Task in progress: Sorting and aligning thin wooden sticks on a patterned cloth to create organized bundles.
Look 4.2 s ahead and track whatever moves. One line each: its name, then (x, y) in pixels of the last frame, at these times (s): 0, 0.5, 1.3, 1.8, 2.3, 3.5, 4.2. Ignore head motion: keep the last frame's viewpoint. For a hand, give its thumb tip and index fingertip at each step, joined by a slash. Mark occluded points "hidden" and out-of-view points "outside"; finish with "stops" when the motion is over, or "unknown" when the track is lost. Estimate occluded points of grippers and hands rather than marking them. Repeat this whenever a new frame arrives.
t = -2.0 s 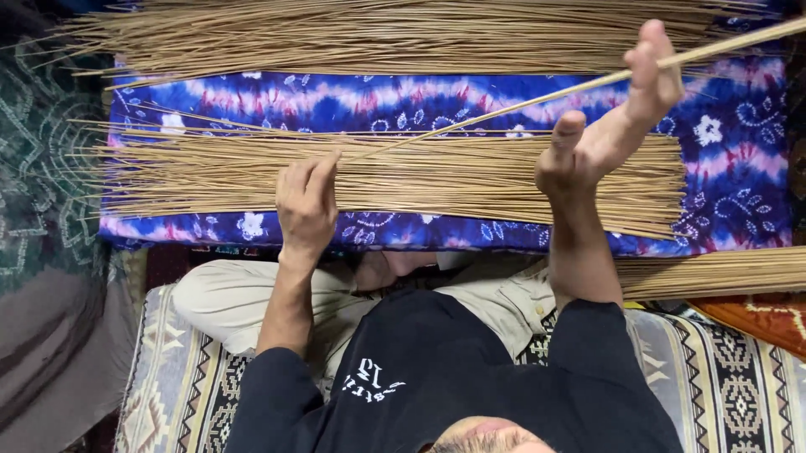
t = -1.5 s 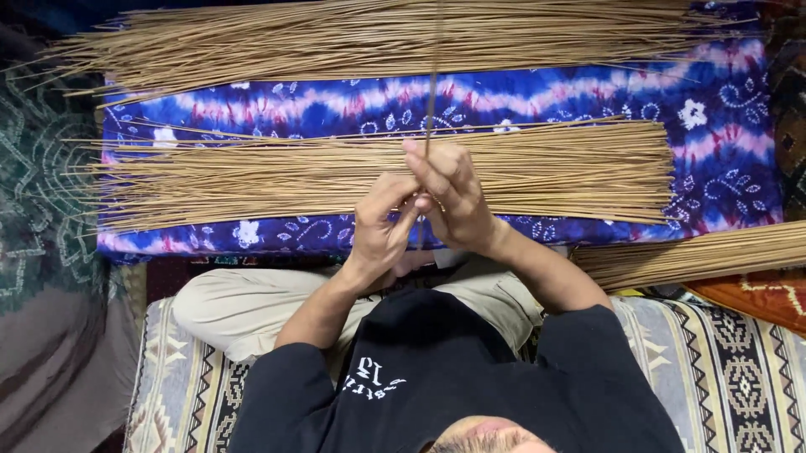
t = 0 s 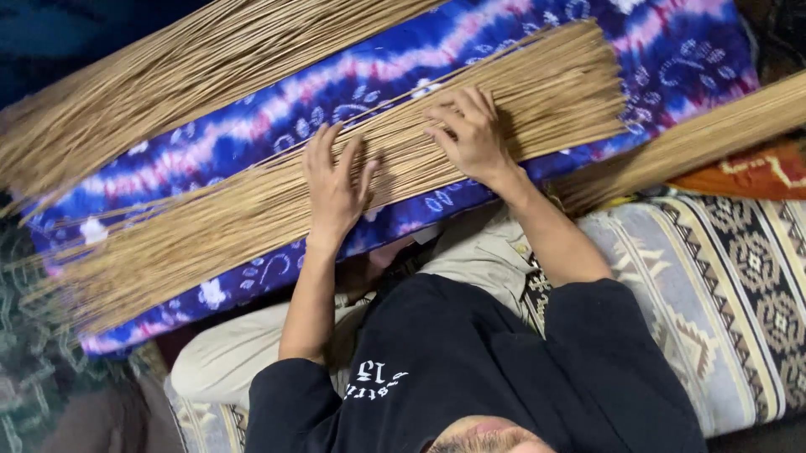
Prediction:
aligned bundle of wooden sticks: (346, 182) (307, 174) (326, 160) stops
left hand: (375, 160)/(362, 133) (506, 127)/(489, 62) (536, 127)/(512, 62) (522, 176)/(520, 68) (508, 179)/(519, 70) (510, 174)/(518, 70) (512, 172)/(513, 64)
right hand: (425, 127)/(428, 115) (567, 77)/(572, 72) (566, 108)/(586, 91) (571, 119)/(592, 100) (558, 120)/(580, 99) (540, 108)/(576, 59) (543, 84)/(573, 34)

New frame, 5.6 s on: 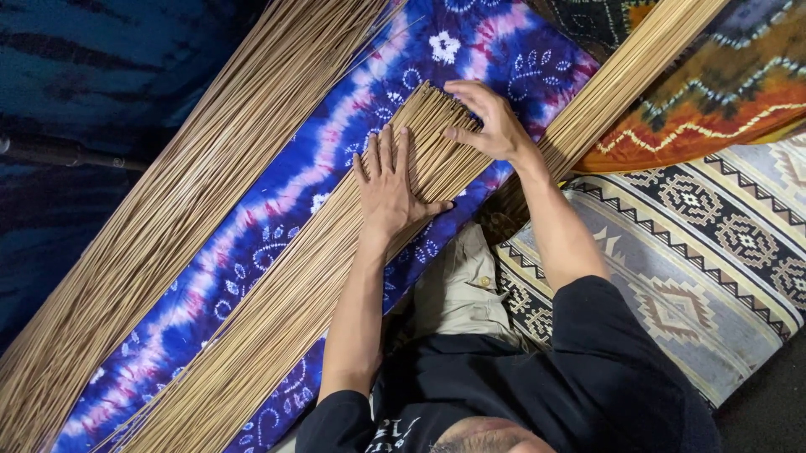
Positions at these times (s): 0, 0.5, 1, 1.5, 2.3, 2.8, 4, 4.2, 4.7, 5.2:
aligned bundle of wooden sticks: (309, 271) (308, 270) (310, 266) (312, 262) (318, 257) (328, 242) (309, 299) stops
left hand: (453, 210)/(405, 130) (455, 212)/(407, 131) (455, 211)/(405, 131) (459, 210)/(407, 132) (477, 189)/(432, 101) (480, 177)/(436, 96) (489, 186)/(436, 100) (436, 210)/(371, 152) (289, 311)/(248, 306) (217, 283)/(169, 284)
right hand: (446, 137)/(445, 89) (465, 151)/(458, 102) (493, 143)/(466, 108) (498, 143)/(462, 113) (477, 101)/(461, 73) (483, 83)/(461, 70) (461, 104)/(467, 61) (424, 142)/(432, 99) (325, 248)/(312, 217) (243, 204)/(216, 177)

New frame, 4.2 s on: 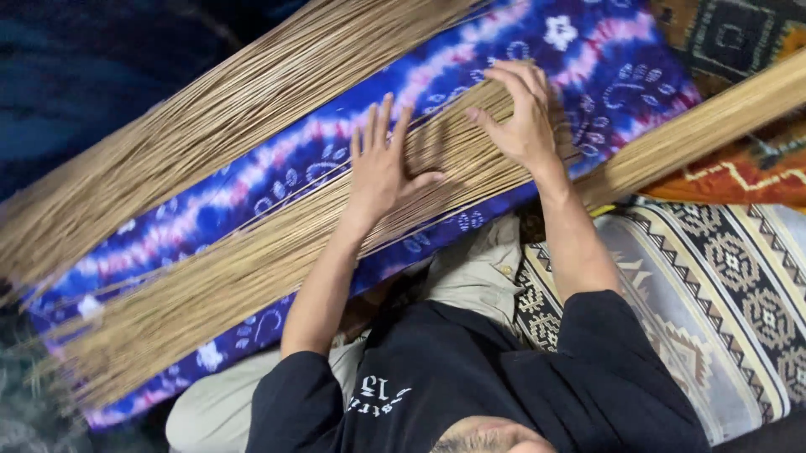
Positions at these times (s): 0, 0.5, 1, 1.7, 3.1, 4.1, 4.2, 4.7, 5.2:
thin wooden stick: hidden hidden hidden hidden outside (290, 221) hidden hidden hidden
left hand: (449, 183)/(409, 106) (282, 226)/(244, 209) (221, 177)/(177, 160) (251, 26)/(234, 10) (245, 50)/(245, 34) (214, 263)/(216, 260) (221, 264)/(223, 261) (225, 259)/(222, 255) (170, 172)/(159, 169)
right hand: (463, 112)/(485, 74) (334, 181)/(332, 148) (273, 110)/(256, 73) outside outside (357, 165)/(362, 161) (358, 167)/(363, 164) (350, 174)/(352, 168) (252, 103)/(252, 95)

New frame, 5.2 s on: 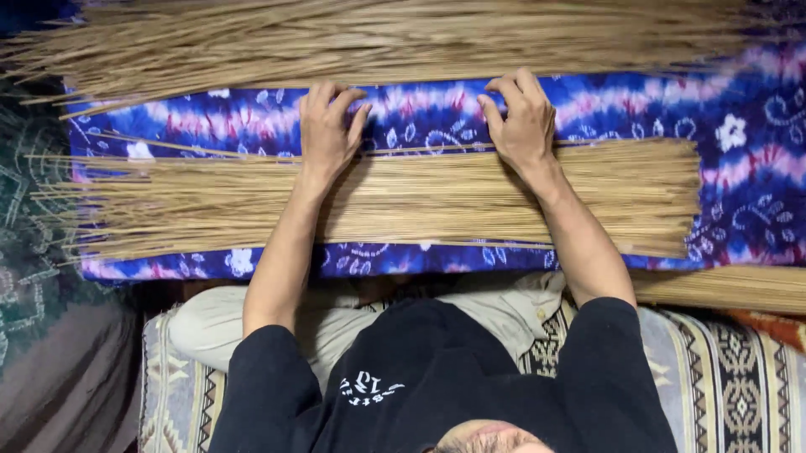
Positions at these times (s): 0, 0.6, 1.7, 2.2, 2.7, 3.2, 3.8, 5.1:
thin wooden stick: hidden hidden (450, 128) (446, 260) (483, 275) (440, 231) (313, 239) hidden
left hand: (370, 106)/(362, 97) (389, 23)/(385, 16) (280, 192)/(288, 181) (324, 300)/(333, 287) (370, 305)/(383, 293) (419, 299)/(429, 292) (381, 285)/(382, 274) (382, 138)/(373, 121)
right hand: (484, 96)/(488, 90) (487, 11)/(491, 12) (517, 107)/(512, 98) (449, 274)/(474, 231) (512, 276)/(534, 245) (414, 295)/(399, 294) (451, 271)/(439, 265) (487, 131)/(488, 124)

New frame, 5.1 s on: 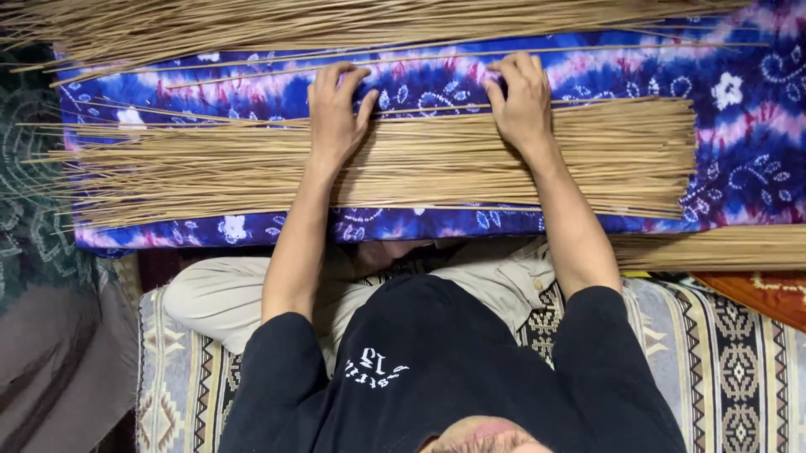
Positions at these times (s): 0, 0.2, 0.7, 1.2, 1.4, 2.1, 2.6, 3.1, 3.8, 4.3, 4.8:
thin wooden stick: (460, 55) (460, 55) (443, 58) (460, 92) (474, 137) (445, 133) (324, 182) (387, 166) hidden hidden hidden
thin wooden stick: hidden hidden hidden hidden hidden hidden hidden hidden hidden (418, 38) (416, 62)
left hand: (377, 94)/(368, 75) (372, 73)/(365, 59) (365, 60)/(359, 50) (335, 155)/(341, 134) (355, 208)/(361, 190) (424, 261)/(429, 249) (375, 245)/(373, 236) (367, 181)/(369, 175) (367, 135)/(365, 131) (371, 79)/(348, 44) (356, 70)/(347, 55)
right hand: (488, 83)/(488, 76) (497, 65)/(493, 49) (519, 48)/(515, 53) (533, 51)/(533, 43) (554, 102)/(567, 77) (416, 240)/(417, 228) (425, 224)/(412, 221) (451, 177)/(448, 178) (459, 130)/(463, 128) (455, 69)/(470, 29) (467, 56)/(472, 53)

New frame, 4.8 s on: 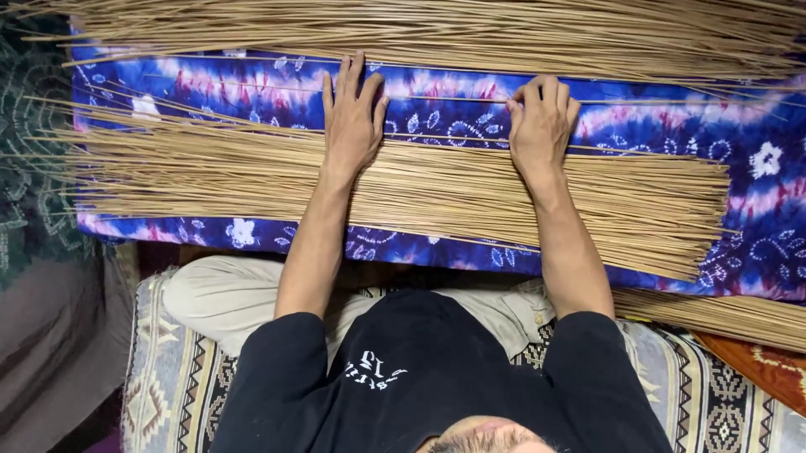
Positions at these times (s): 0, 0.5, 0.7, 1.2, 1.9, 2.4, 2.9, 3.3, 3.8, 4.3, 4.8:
thin wooden stick: (453, 99) (442, 91) (454, 108) (435, 179) hidden hidden hidden hidden hidden hidden hidden
thin wooden stick: hidden (501, 84) (501, 84) (501, 84) (501, 84) (501, 84) (483, 102) (483, 97) (425, 81) (438, 160) hidden
left hand: (389, 98)/(381, 80) (343, 80)/(358, 74) (325, 102)/(344, 97) (366, 183)/(377, 178) (415, 155)/(413, 140) (435, 102)/(430, 78) (425, 93)/(421, 88) (426, 93)/(420, 88) (412, 79)/(417, 69) (338, 158)/(336, 154) (353, 194)/(349, 194)
right hand: (508, 101)/(514, 99) (541, 98)/(536, 94) (550, 118)/(533, 105) (507, 184)/(492, 179) (511, 147)/(513, 138) (529, 106)/(532, 89) (532, 106)/(532, 104) (535, 101)/(534, 100) (554, 83)/(546, 81) (520, 144)/(521, 146) (497, 200)/(500, 198)

